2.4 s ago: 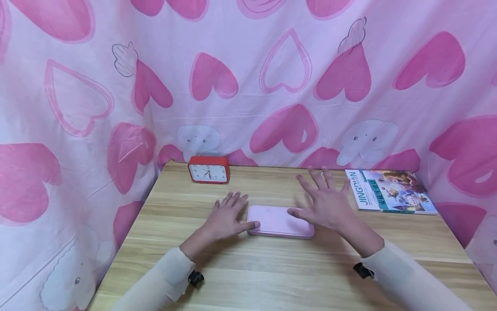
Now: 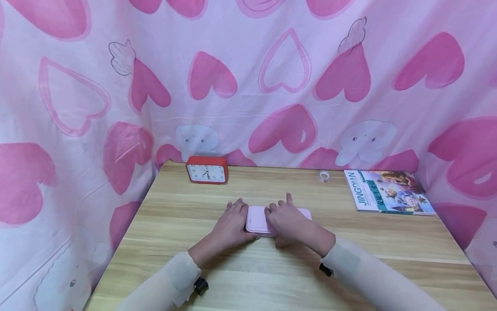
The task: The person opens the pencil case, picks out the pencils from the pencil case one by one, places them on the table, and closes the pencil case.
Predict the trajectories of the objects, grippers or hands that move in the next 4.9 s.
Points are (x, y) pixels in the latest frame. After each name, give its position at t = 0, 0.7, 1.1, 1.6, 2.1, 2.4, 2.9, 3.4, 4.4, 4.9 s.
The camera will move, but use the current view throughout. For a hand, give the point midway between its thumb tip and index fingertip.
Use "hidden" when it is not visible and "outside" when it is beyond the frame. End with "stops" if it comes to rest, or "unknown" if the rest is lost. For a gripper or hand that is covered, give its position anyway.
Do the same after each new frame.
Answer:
left hand: (254, 224) (257, 223) (256, 223) (257, 223) (256, 220) (259, 215) stops
right hand: (274, 227) (272, 225) (276, 210) (283, 199) (284, 211) (286, 214) (285, 216) (287, 219) (280, 215) (280, 216)

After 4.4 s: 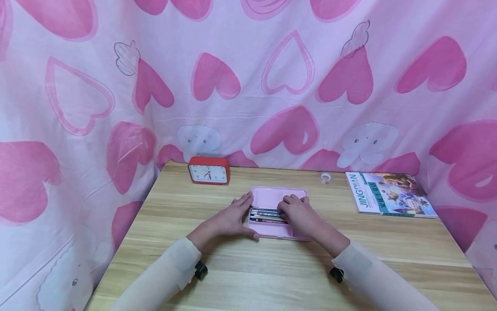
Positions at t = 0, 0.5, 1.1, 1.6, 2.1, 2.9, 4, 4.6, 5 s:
green pencil: hidden hidden (278, 207) (304, 204) (330, 207) (339, 211) stops
right hand: (281, 216) (281, 217) (288, 212) (309, 207) (334, 210) (343, 216) (335, 211) (305, 214) (298, 219)

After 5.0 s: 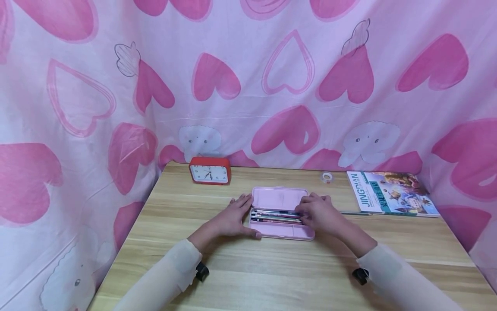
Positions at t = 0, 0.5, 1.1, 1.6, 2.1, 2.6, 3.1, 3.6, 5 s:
pink striped pencil: hidden hidden hidden (279, 212) (279, 209) (292, 204) (309, 202) (337, 207) (343, 215)
right hand: (299, 219) (297, 219) (289, 218) (279, 217) (286, 212) (296, 209) (314, 207) (339, 211) (346, 219)

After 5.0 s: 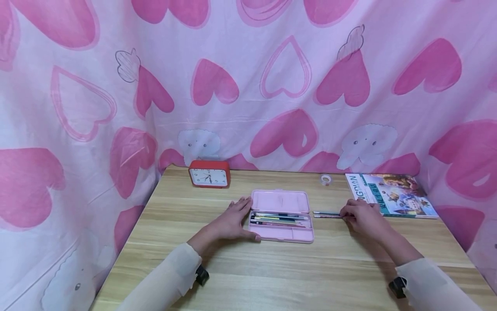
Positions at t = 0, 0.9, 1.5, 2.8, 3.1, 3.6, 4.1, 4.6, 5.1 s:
teal pencil: hidden hidden hidden (279, 215) (278, 214) (278, 212) (290, 209) (315, 207) (340, 214)
right hand: (345, 220) (322, 210) (295, 220) (288, 219) (282, 218) (283, 217) (296, 213) (324, 211) (346, 220)

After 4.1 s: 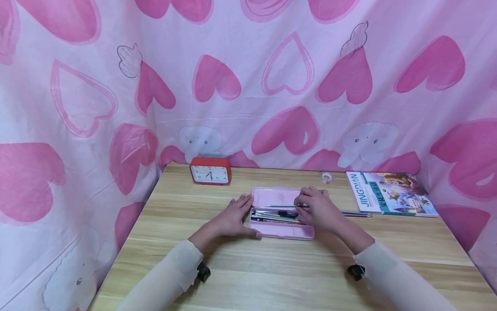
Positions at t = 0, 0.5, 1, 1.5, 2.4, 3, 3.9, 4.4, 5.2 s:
teal pencil: (291, 206) (316, 204) (341, 212) (342, 218) stops
right hand: (297, 211) (325, 209) (347, 218) (350, 221) (349, 220) (342, 211) (296, 222) (294, 223) (288, 219)

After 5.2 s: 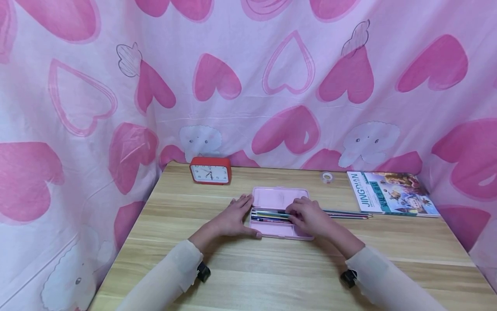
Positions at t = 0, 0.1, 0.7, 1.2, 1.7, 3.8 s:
light blue pencil: hidden hidden (279, 212) (280, 210) (296, 207) (342, 220)
right hand: (288, 219) (286, 219) (274, 217) (280, 215) (297, 211) (344, 221)

